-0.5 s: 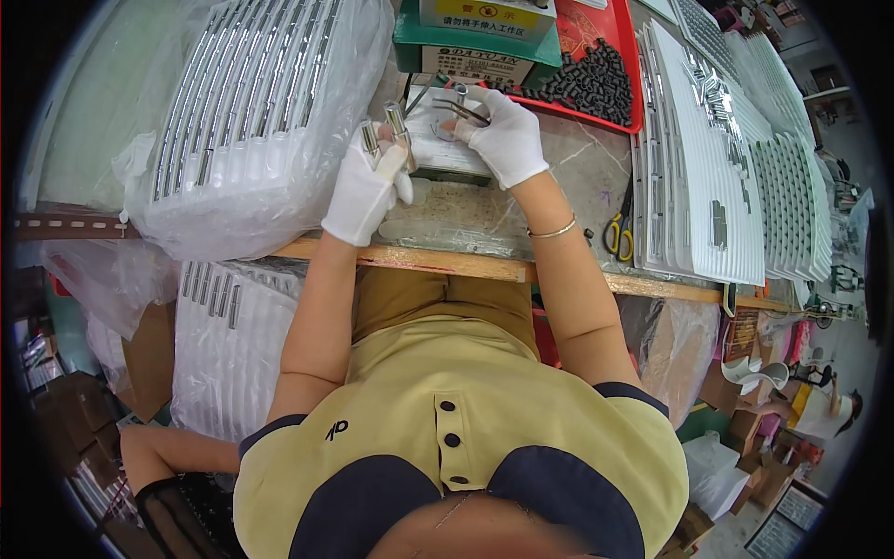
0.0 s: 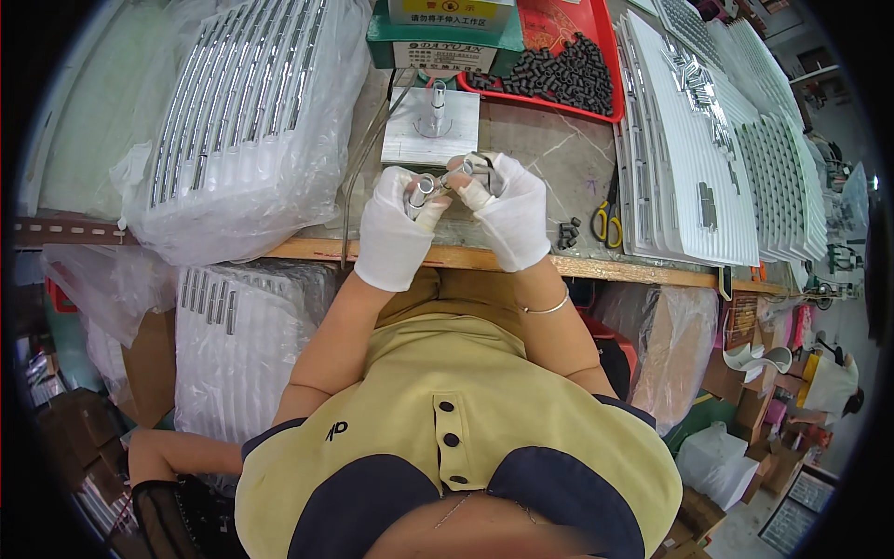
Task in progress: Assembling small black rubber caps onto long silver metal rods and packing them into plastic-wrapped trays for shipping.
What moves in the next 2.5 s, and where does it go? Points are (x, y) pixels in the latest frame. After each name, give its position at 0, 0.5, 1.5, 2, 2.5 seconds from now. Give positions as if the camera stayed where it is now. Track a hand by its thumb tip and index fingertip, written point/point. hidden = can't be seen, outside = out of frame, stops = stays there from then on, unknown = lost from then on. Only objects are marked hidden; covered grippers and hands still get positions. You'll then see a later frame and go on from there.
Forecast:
curved metal tweezers: (455, 172) (521, 152) (599, 168) (583, 163) (586, 166)
short silver metal tube: (419, 194) (421, 194) (216, 308) (223, 350) (239, 327)
short silver metal tube: (479, 170) (456, 208) (218, 295) (222, 341) (242, 315)
left hand: (445, 197)/(424, 189) (450, 200)/(451, 215) (227, 298)/(243, 286) (196, 350)/(218, 327) (251, 315)/(237, 313)
right hand: (449, 180)/(454, 168) (543, 146)/(514, 133) (609, 164)/(577, 141) (593, 156)/(559, 136) (596, 160)/(562, 145)

